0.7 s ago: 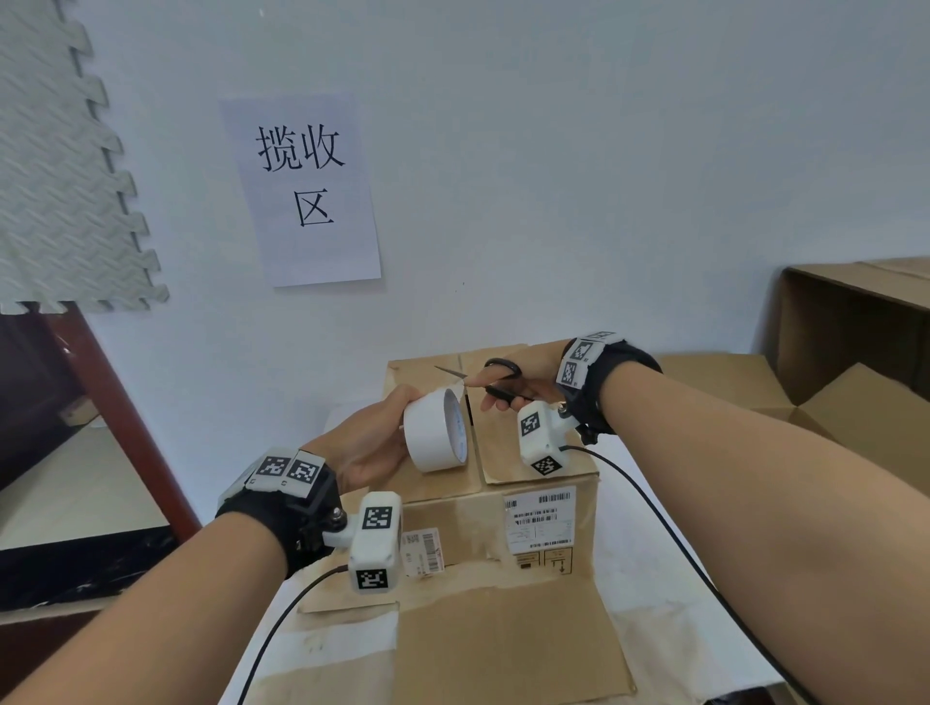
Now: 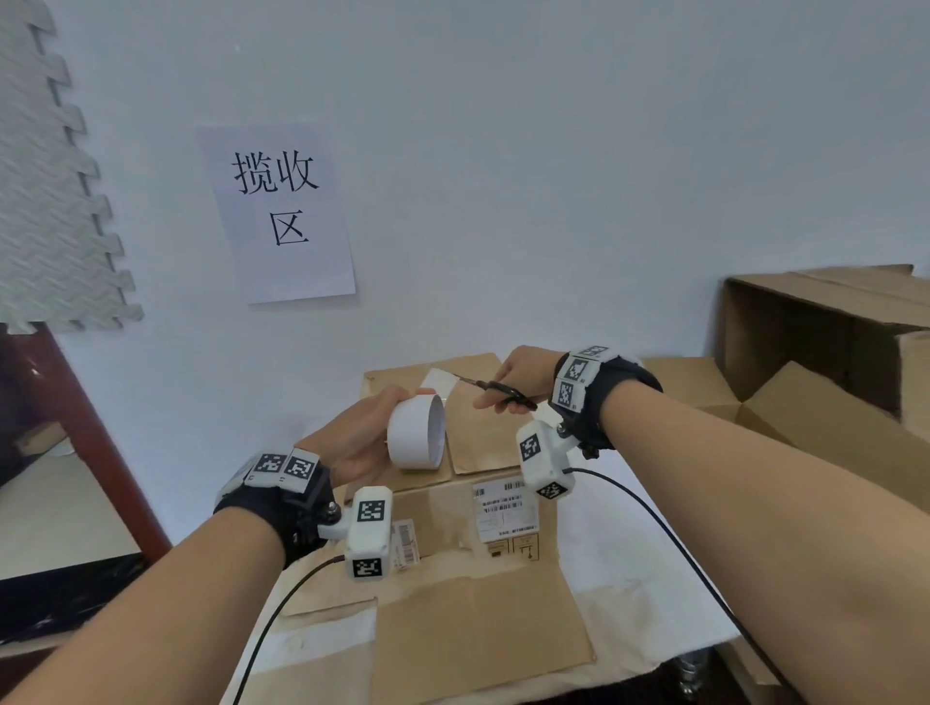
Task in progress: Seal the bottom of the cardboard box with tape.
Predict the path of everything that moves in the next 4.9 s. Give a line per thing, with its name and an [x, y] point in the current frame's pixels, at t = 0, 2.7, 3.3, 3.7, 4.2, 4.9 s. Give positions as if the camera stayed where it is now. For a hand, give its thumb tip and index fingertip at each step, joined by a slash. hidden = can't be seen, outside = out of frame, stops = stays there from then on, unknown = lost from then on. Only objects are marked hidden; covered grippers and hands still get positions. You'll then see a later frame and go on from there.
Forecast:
white tape roll: [417, 432] [333, 425] hidden hidden hidden hidden
black-handled scissors: [497, 388] [575, 513] stops
left hand: [412, 398]/[436, 401] [346, 433]/[333, 395] [395, 357]/[394, 349] [394, 393]/[380, 371] [411, 416]/[398, 379] [430, 398]/[425, 363]
right hand: [473, 406]/[489, 409] [449, 368]/[448, 363] [464, 367]/[475, 372] [467, 385]/[488, 383] [432, 424]/[472, 402] [443, 420]/[471, 403]

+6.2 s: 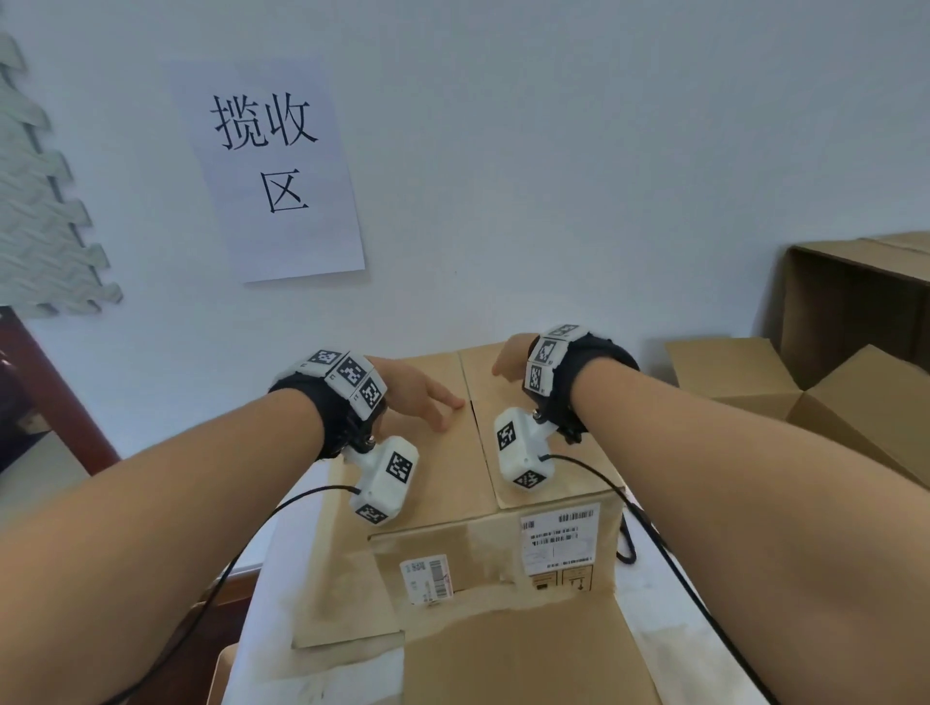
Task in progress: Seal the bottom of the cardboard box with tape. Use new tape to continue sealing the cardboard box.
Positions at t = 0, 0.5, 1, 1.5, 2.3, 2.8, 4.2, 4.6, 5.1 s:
cardboard box with shipping labels: [487, 487] [518, 519] stops
clear yellowish tape roll: hidden hidden hidden outside outside outside outside [817, 381] [645, 365]
left hand: [444, 426]/[461, 404] [440, 426]/[447, 395] [437, 429]/[446, 404] [734, 448]/[766, 445] outside outside outside [728, 385]/[773, 330] [617, 330]/[623, 319]
right hand: [501, 373]/[504, 367] [468, 367]/[452, 387] [510, 407]/[498, 426] [785, 465]/[777, 478] unknown

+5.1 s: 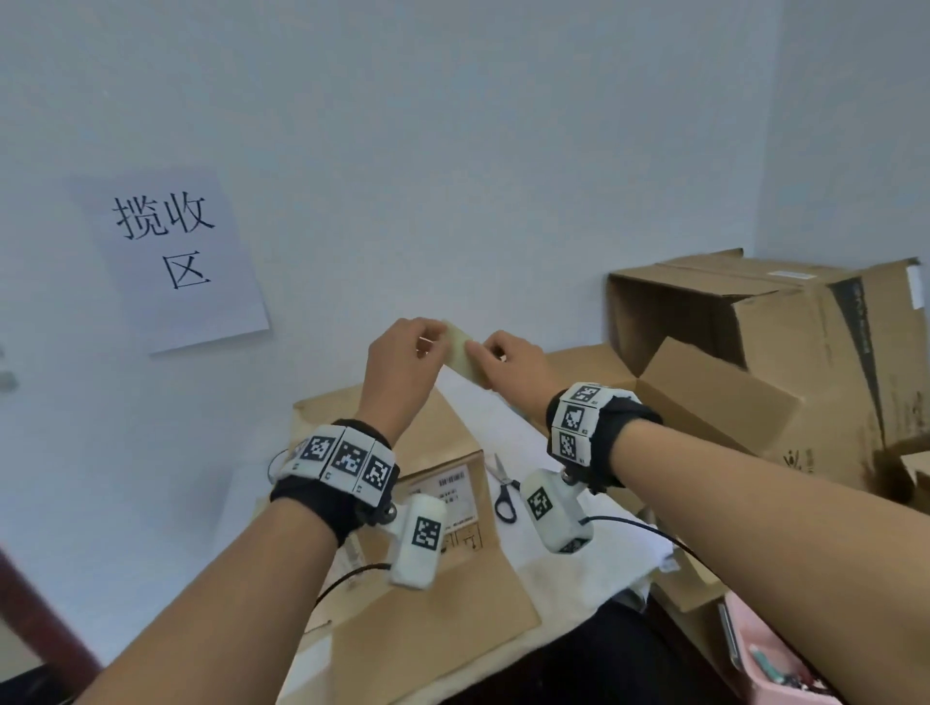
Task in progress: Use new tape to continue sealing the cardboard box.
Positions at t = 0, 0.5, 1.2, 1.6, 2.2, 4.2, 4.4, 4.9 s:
cardboard box with shipping labels: [407, 472] [407, 472] [407, 472] [407, 472] [407, 472] [368, 527] stops
clear yellowish tape roll: [462, 355] [400, 386] [415, 410] [402, 420] [428, 422] [426, 448] [390, 455] [350, 427]
left hand: [443, 336]/[449, 329] [374, 351]/[381, 353] [373, 357]/[375, 362] [381, 374]/[383, 369] [393, 360]/[397, 370] [341, 553]/[329, 573] [295, 465]/[289, 483] [318, 380]/[318, 392]
right hand: [473, 341]/[481, 362] [396, 375]/[408, 377] [397, 383]/[391, 385] [388, 390]/[381, 392] [436, 357]/[443, 360] [409, 397]/[398, 404] [362, 409]/[355, 418] [321, 383]/[341, 404]

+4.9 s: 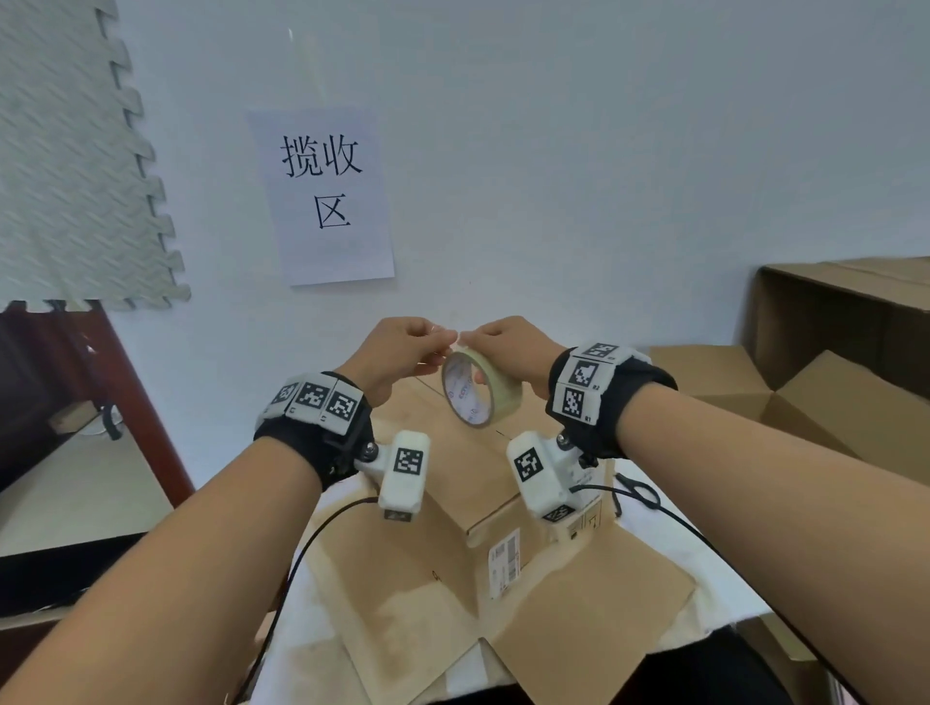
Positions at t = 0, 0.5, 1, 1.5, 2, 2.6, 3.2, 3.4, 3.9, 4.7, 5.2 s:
clear yellowish tape roll: [480, 385] [448, 368] [448, 382] [449, 384] [450, 384] [449, 385] [449, 383] [447, 383] [450, 392] [498, 411] [500, 413]
left hand: [454, 333]/[451, 345] [398, 333]/[394, 339] [402, 363]/[399, 367] [404, 385]/[402, 390] [415, 379]/[411, 392] [410, 381]/[409, 399] [402, 374]/[390, 390] [406, 390]/[413, 384] [406, 392]/[413, 379] [407, 401]/[412, 380] [419, 403]/[437, 379]
right hand: [457, 336]/[469, 361] [432, 335]/[441, 343] [425, 345]/[434, 355] [421, 346]/[434, 358] [424, 345]/[434, 359] [422, 341]/[435, 359] [421, 339]/[435, 360] [415, 330]/[434, 355] [437, 352]/[441, 371] [482, 376]/[484, 392] [483, 374]/[488, 389]

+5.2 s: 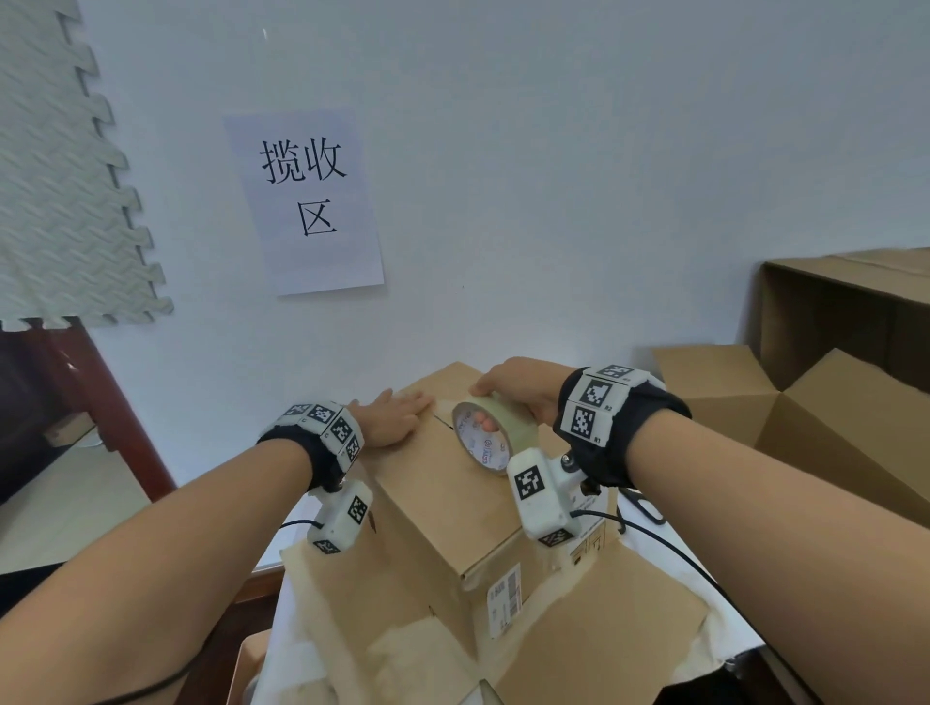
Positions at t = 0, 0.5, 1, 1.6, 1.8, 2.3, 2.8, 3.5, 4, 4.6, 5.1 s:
cardboard box with shipping labels: [472, 501] [472, 501] [472, 501] [472, 501] [472, 501] [472, 501] [472, 501] [472, 501] [475, 467] [475, 459] [474, 453]
clear yellowish tape roll: [493, 432] [490, 438] [553, 480] [565, 501] [634, 555] [750, 670] [739, 683] [708, 669] [625, 592] [568, 569] [536, 539]
left hand: [409, 419]/[428, 392] [442, 443]/[444, 424] [438, 440]/[450, 414] [478, 472]/[483, 439] [473, 472]/[477, 441] [535, 504]/[513, 446] [558, 547]/[529, 455] [538, 516]/[540, 460] [504, 486]/[512, 434] [521, 440]/[504, 436] [521, 465]/[509, 429]
right hand: [473, 390]/[479, 407] [462, 391]/[471, 406] [507, 407]/[513, 430] [507, 414]/[512, 424] [537, 432]/[546, 455] [591, 477]/[612, 513] [588, 496]/[596, 534] [583, 501]/[584, 538] [553, 496]/[537, 525] [529, 499]/[517, 513] [610, 470]/[596, 476]

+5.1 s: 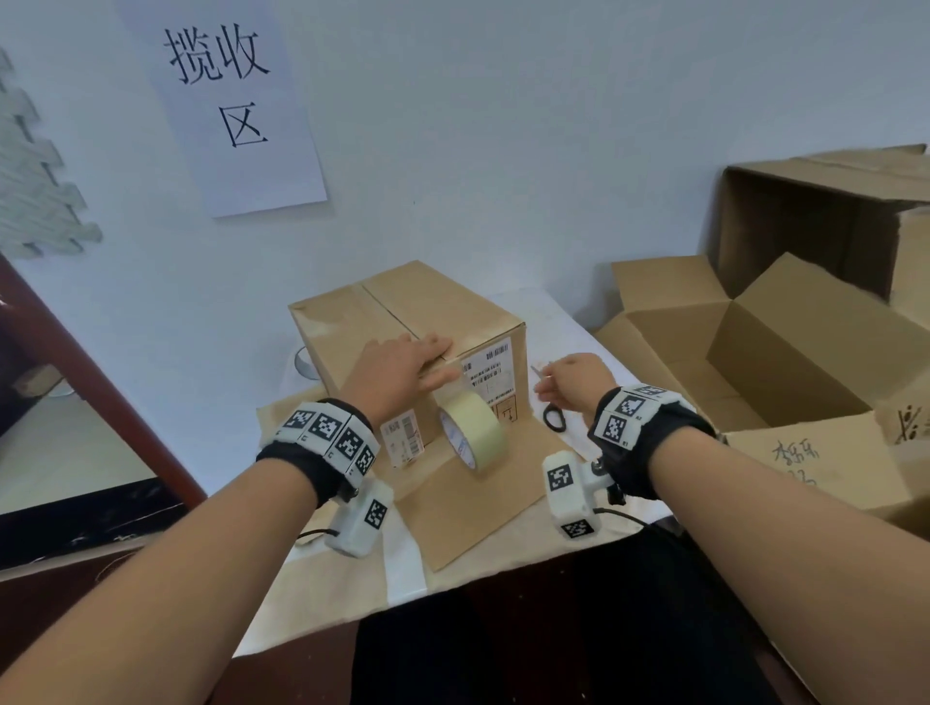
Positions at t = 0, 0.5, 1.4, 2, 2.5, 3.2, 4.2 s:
black-handled scissors: [549, 398] [546, 385] [469, 276] [421, 328] [422, 330] [427, 316] [480, 392]
clear yellowish tape roll: [472, 432] [472, 432] [472, 432] [415, 420] [422, 428] [430, 446] [434, 458]
left hand: [459, 370]/[451, 338] [445, 371]/[447, 328] [359, 336]/[371, 341] [426, 392]/[409, 391] [430, 398]/[429, 391] [435, 404]/[445, 410] [438, 409]/[444, 410]
right hand: [548, 372]/[536, 379] [556, 414]/[574, 410] [449, 317]/[495, 291] [447, 353]/[455, 312] [441, 358]/[449, 322] [434, 344]/[451, 316] [479, 416]/[495, 405]

